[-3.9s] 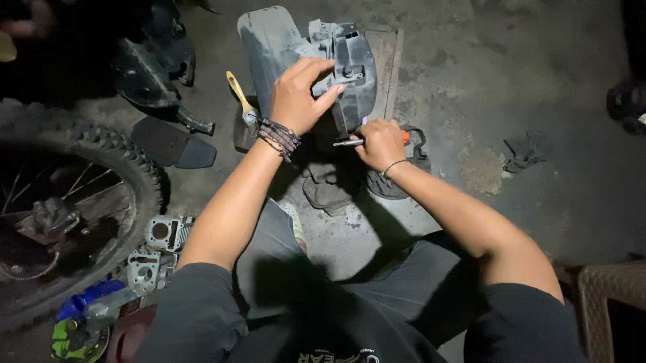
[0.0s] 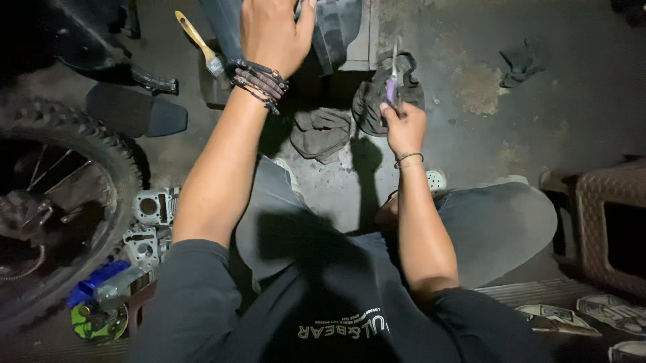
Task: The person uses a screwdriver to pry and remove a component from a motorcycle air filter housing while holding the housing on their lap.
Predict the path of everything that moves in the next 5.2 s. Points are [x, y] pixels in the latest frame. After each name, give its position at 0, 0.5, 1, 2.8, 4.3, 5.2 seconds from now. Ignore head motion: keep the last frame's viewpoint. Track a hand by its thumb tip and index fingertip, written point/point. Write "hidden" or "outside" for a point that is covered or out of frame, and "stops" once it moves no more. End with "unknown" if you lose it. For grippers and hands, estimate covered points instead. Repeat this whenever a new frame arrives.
gray plastic air filter housing: [321, 22] [321, 19] outside outside outside outside
orange-handled screwdriver: hidden hidden hidden [413, 23] [403, 10] [399, 3]
small purple-handled tool: [392, 86] [375, 114] hidden [371, 142] stops
left hand: outside/[299, 6] outside [306, 0]/outside unknown
right hand: [378, 103]/[384, 116] [369, 119]/[376, 139] outside outside [402, 11]/outside [399, 8]/outside

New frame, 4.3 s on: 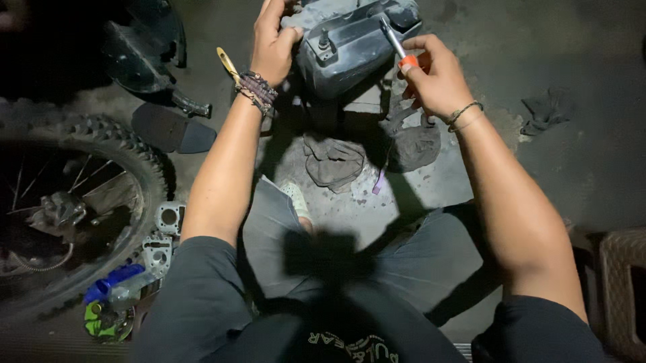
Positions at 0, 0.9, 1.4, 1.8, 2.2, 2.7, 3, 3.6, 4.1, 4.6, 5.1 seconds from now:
gray plastic air filter housing: [348, 37] [350, 36] [349, 37] [347, 37] [348, 38] [349, 34] [346, 22] stops
orange-handled screwdriver: [408, 64] [404, 58] [402, 57] [402, 55] [400, 53] [396, 44] [405, 45] [409, 40] [408, 43] [412, 38] [413, 37]
left hand: [297, 28]/[301, 1] [297, 15]/outside [298, 16]/outside [298, 17]/outside [298, 16]/[301, 12] [297, 14]/outside [299, 14]/outside stops
right hand: [407, 65]/[404, 49] [403, 62]/[393, 42] [400, 58]/[392, 40] [405, 61]/[387, 39] [398, 51]/[386, 33] [402, 54]/[391, 25] [412, 52]/[402, 31] [424, 51]/[413, 28] [417, 51]/[411, 33] [423, 47]/[424, 27] [415, 53]/[422, 31]

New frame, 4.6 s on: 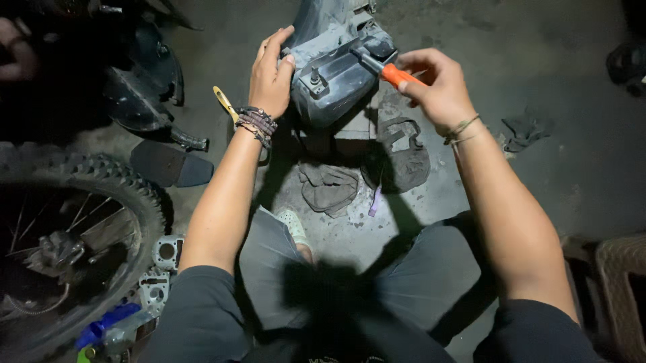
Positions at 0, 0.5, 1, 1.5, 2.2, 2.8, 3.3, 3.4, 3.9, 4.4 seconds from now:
right hand: [402, 80]/[400, 64] [395, 86]/[399, 67] [394, 81]/[388, 69] [386, 87]/[383, 72] [401, 84]/[398, 67] [400, 75]/[393, 82] stops

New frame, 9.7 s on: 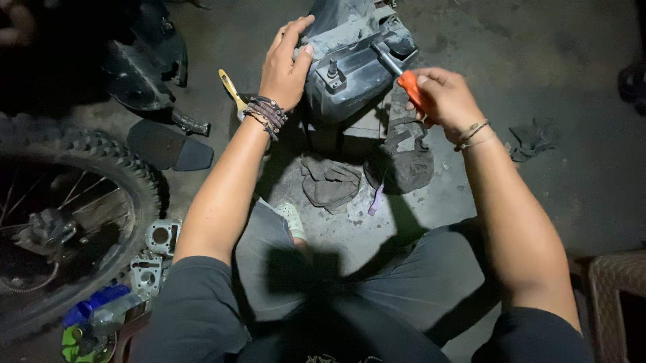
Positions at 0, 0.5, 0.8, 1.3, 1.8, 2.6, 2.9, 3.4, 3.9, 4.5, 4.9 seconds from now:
gray plastic air filter housing: [352, 54] [353, 55] [351, 54] [352, 54] [351, 57] [346, 52] [343, 45] [344, 47] [346, 47] [344, 50] [351, 62]
orange-handled screwdriver: [407, 80] [406, 83] [410, 77] [406, 87] [406, 48] [386, 34] [386, 32] [383, 40] [384, 39] [388, 46] [477, 68]
right hand: [418, 79]/[409, 78] [401, 94]/[412, 84] [413, 84]/[413, 68] [398, 97]/[413, 82] [386, 50]/[395, 60] [370, 42]/[386, 53] [373, 46]/[386, 44] [372, 49]/[383, 45] [375, 48]/[384, 46] [380, 55]/[390, 59] [462, 69]/[464, 79]

